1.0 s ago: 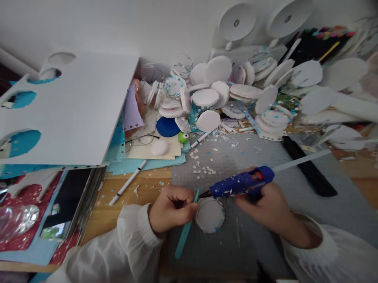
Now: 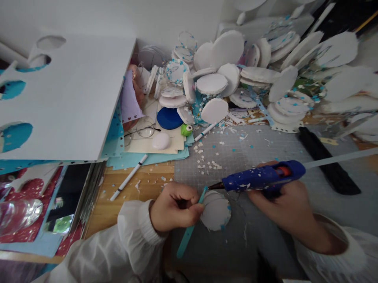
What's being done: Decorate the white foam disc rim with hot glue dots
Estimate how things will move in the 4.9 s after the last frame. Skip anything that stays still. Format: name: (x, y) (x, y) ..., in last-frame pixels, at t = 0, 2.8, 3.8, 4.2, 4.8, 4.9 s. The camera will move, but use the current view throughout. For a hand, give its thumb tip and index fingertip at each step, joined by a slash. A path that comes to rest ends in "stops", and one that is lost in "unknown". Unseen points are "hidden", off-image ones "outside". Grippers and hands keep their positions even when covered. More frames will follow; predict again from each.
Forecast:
blue hot glue gun: (266, 178) outside stops
teal tweezers: (191, 224) outside (291, 155) (277, 171) (263, 184) (262, 184)
left hand: (205, 207)/(183, 214) (216, 239)/(222, 282) (217, 208)/(214, 193) (219, 201)/(214, 194) (217, 203)/(213, 193) (218, 204)/(213, 194)

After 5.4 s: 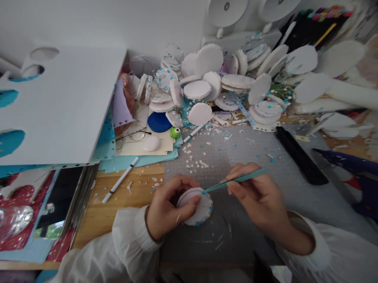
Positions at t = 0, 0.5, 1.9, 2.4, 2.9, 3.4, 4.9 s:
teal tweezers: (237, 180) (241, 188) (228, 167) (229, 165) (230, 165) (234, 163) (223, 198)
white foam disc with blue rim dots: (196, 207) (195, 206) (193, 202) (185, 203) (192, 208) stops
left hand: (201, 199)/(197, 189) (200, 198)/(197, 189) (195, 190)/(192, 186) (194, 185)/(187, 184) (196, 189)/(195, 190) (179, 173)/(181, 184) (199, 205)/(196, 202)
right hand: (230, 182)/(229, 181) (232, 191)/(230, 188) (231, 160)/(233, 168) (231, 159)/(235, 164) (232, 159)/(234, 164) (237, 160)/(237, 161) (219, 208)/(219, 199)

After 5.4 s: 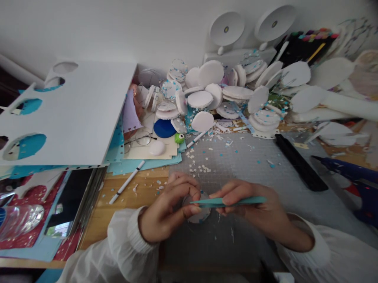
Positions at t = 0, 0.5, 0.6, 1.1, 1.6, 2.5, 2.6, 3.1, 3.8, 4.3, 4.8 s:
teal tweezers: (228, 201) (259, 176) (244, 186) (219, 189) (228, 179) (236, 194) (234, 194) (244, 213) (250, 170) (249, 173) (243, 190)
white foam disc with blue rim dots: (198, 208) (202, 212) (207, 214) (198, 221) (203, 223) stops
left hand: (202, 207)/(199, 208) (189, 200)/(189, 203) (189, 197)/(189, 201) (172, 178)/(173, 182) (186, 233)/(188, 221) (218, 208)/(209, 205) (217, 209)/(208, 207) (229, 231)/(206, 229) (165, 211)/(163, 216) (189, 217)/(191, 207) (209, 203)/(213, 197)
right hand: (225, 212)/(226, 205) (261, 181)/(258, 177) (250, 184)/(243, 183) (217, 193)/(215, 189) (230, 181)/(226, 175) (242, 200)/(240, 193) (238, 199)/(237, 193) (244, 224)/(252, 214) (271, 164)/(266, 168) (253, 170)/(252, 170) (252, 191)/(252, 188)

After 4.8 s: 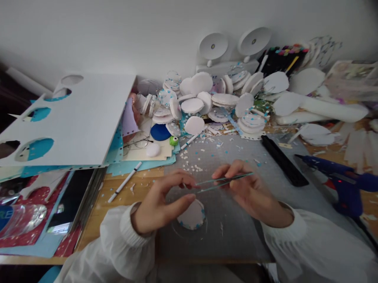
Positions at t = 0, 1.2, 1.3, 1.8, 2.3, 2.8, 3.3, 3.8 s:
teal tweezers: (223, 182) (228, 190) (253, 162) (221, 186) (222, 192) (232, 194) (241, 164) (237, 163)
left hand: (196, 194)/(199, 190) (196, 201)/(186, 210) (183, 203)/(174, 212) (185, 196)/(184, 195) (191, 191)/(183, 206) (172, 182)/(171, 192) (149, 176)/(143, 187) (151, 196)/(154, 194)
right hand: (231, 182)/(230, 179) (235, 188)/(234, 184) (248, 168)/(249, 165) (227, 188)/(224, 183) (222, 198)/(220, 198) (234, 198)/(232, 199) (244, 164)/(245, 162) (240, 159)/(242, 159)

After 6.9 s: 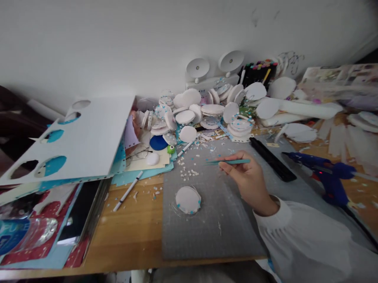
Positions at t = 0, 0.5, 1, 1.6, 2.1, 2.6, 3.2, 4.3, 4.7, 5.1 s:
teal tweezers: (229, 162) (229, 161) (228, 163) (229, 163) (223, 180) (225, 169) (206, 171) (210, 170) (210, 172) (206, 174)
white foam disc with blue rim dots: (188, 200) (188, 200) (188, 200) (188, 200) (189, 200) (180, 198) stops
right hand: (219, 163)/(227, 161) (220, 163)/(227, 162) (219, 164)/(227, 162) (220, 164)/(228, 162) (220, 182)/(218, 181) (214, 170)/(214, 170) (199, 171)/(199, 173) (202, 171)/(204, 169) (202, 173)/(202, 173) (199, 175)/(199, 176)

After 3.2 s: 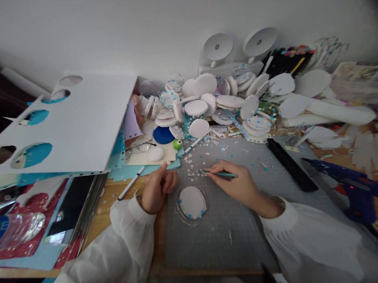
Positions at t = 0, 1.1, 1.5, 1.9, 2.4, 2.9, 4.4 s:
teal tweezers: (220, 174) (225, 173) (224, 175) (219, 177) (232, 175) (218, 176) (229, 194)
left hand: (168, 163)/(163, 192) (181, 181)/(186, 189) (171, 184)/(163, 194) (169, 187)/(160, 197) (175, 183)/(181, 192) (172, 177)/(180, 177) (196, 198)/(197, 195)
right hand: (210, 173)/(211, 175) (214, 173)/(217, 171) (214, 175)/(215, 176) (210, 177)/(211, 179) (218, 174)/(223, 176) (210, 175)/(210, 176) (218, 198)/(228, 196)

